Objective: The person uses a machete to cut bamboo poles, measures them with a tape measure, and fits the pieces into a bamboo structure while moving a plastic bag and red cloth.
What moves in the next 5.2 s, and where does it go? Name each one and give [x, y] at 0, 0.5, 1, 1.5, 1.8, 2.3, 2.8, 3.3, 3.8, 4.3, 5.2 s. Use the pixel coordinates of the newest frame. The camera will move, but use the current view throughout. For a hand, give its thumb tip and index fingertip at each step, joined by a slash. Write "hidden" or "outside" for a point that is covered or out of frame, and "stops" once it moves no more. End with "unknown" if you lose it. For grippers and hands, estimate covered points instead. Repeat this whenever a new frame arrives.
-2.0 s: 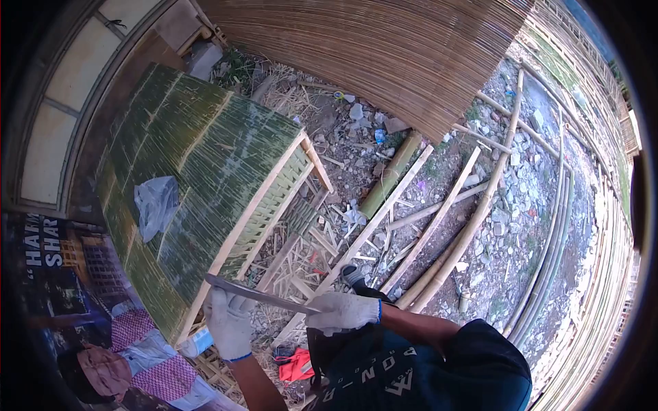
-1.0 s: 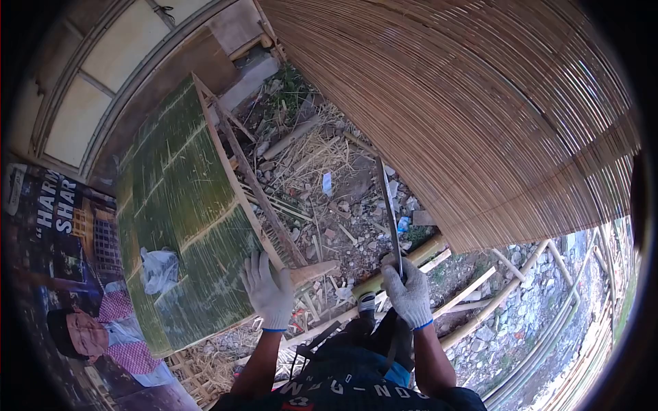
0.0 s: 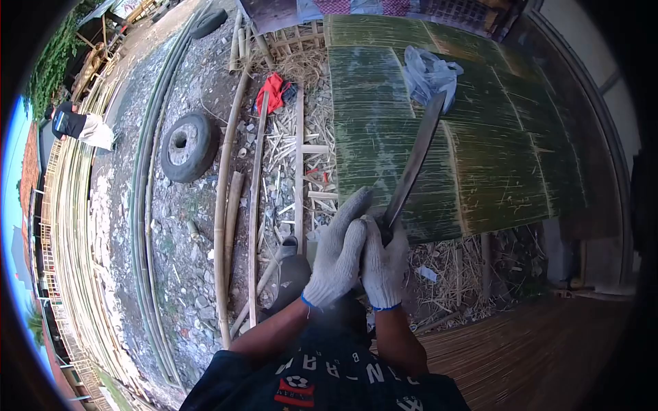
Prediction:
machete with black handle: [409, 175] [338, 136] [345, 70] [368, 82] [368, 90] [348, 22] [315, 15] [294, 18] [250, 45] [200, 120] [238, 249]
left hand: [361, 222]/[360, 193] [281, 181]/[297, 168] [191, 160]/[198, 155] [206, 93]/[216, 91] [234, 58]/[243, 61] [259, 32]/[265, 34] [264, 25]/[267, 29] [277, 11]/[281, 18] [286, 14]/[302, 12] [324, 53]/[344, 38] [350, 47]/[360, 35]
right hand: [367, 217]/[370, 215] [291, 175]/[303, 173] [326, 76]/[335, 84] [347, 86]/[355, 96] [355, 89]/[357, 103] [327, 28]/[332, 38] [301, 17]/[309, 23] [275, 15]/[281, 23] [230, 39]/[238, 48] [189, 102]/[195, 114] [219, 226]/[228, 234]

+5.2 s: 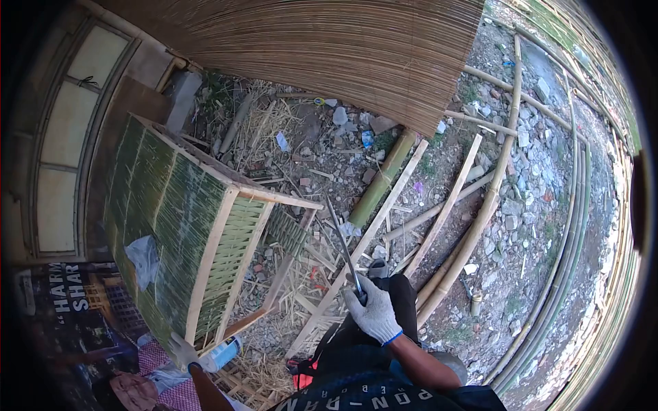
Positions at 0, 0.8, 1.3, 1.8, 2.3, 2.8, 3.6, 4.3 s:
machete with black handle: [347, 253] [352, 135] [364, 151] [376, 177] [415, 169] [432, 121] [482, 73] [500, 37]
left hand: [176, 331]/[168, 333] [208, 200]/[193, 196] [208, 205]/[193, 199] [209, 202]/[195, 198] [209, 199]/[195, 197] [244, 199]/[222, 206] outside outside
right hand: [347, 290]/[351, 276] [368, 160]/[367, 155] [375, 177]/[375, 172] [390, 212]/[387, 200] [427, 207]/[425, 200] [445, 157]/[443, 161] [503, 91]/[495, 92] [513, 52]/[509, 51]

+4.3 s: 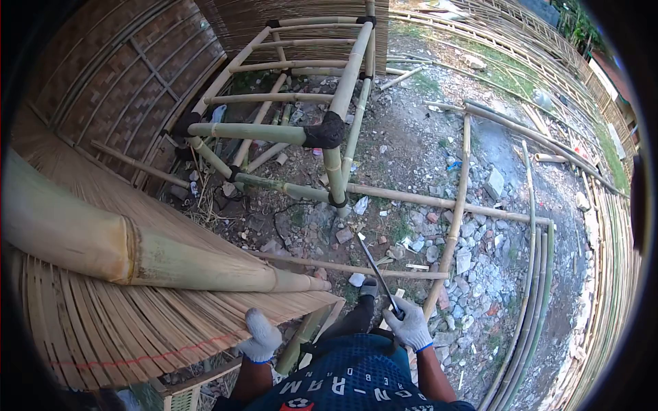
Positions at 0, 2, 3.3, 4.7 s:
machete with black handle: [379, 277] [308, 96] [313, 99] [171, 127]
left hand: [261, 309]/[210, 307] [215, 299]/[220, 344] [270, 375]/[269, 405] [165, 161]/[168, 160]
right hand: [385, 312]/[387, 299] [319, 109]/[316, 97] [329, 112]/[322, 98] [174, 137]/[173, 127]

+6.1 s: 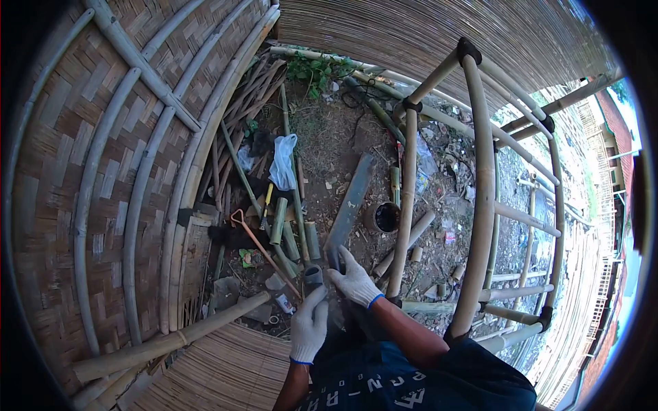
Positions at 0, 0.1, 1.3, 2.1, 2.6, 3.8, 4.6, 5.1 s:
machete with black handle: [331, 252] [308, 239] [312, 169] [264, 184] [310, 193] [495, 335] [535, 360] [542, 368]
pale blue-white plastic bag: [283, 162] [283, 162] [283, 162] [268, 172] [269, 170] [269, 170] [269, 170] hidden
left hand: [325, 302]/[322, 288] [327, 299]/[325, 286] [323, 234]/[320, 229] [318, 249]/[314, 245] [333, 238]/[328, 229] [470, 380]/[474, 354] [510, 369]/[518, 359] [540, 346]/[544, 340]
right hand: [331, 270]/[342, 247] [318, 264]/[326, 243] [311, 175]/[317, 167] [272, 192]/[272, 182] [330, 202]/[327, 203] [460, 368]/[467, 359] [520, 375]/[519, 372] [535, 369]/[534, 369]

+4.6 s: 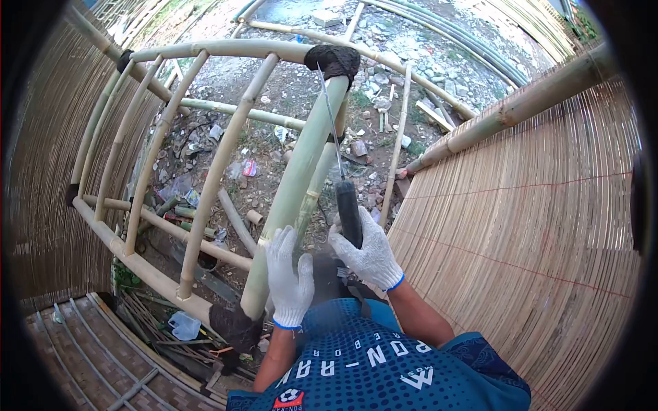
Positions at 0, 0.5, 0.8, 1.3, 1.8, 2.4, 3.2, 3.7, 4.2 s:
machete with black handle: [339, 159] [441, 72] [441, 40] [475, 34] [529, 84] [552, 143] [555, 197] [565, 216] [582, 234]
left hand: [306, 257]/[292, 232] [355, 98]/[348, 82] [407, 55]/[406, 42] [437, 22]/[435, 25] [485, 41]/[487, 45] [528, 82]/[529, 88] [564, 148]/[562, 154] [575, 171]/[571, 175] [585, 190]/[582, 193]
right hand: [333, 237]/[340, 221] [419, 105]/[423, 104] [418, 55]/[423, 56] [461, 32]/[464, 35] [512, 69]/[512, 74] [542, 120]/[537, 119] [555, 173]/[548, 174] [566, 192]/[560, 194] [582, 215]/[578, 217]

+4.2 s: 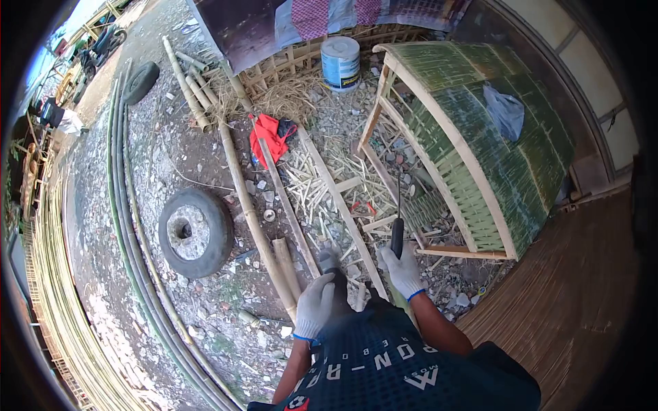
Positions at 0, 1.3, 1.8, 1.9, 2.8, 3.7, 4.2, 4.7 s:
machete with black handle: [399, 209] [428, 31] [439, 33] [439, 35] [435, 42] [436, 36] [345, 102] [250, 189]
left hand: [330, 285]/[330, 275] [266, 101]/[271, 104] [294, 45]/[296, 51] [295, 42]/[297, 47] [322, 54]/[320, 62] [349, 39]/[347, 46] [303, 68]/[303, 72] [295, 110]/[298, 115]
right hand: [382, 249]/[385, 249] [404, 45]/[415, 54] [414, 39]/[421, 47] [415, 38]/[421, 47] [407, 41]/[419, 43] [412, 37]/[424, 42] [318, 83]/[319, 100] [243, 167]/[237, 179]

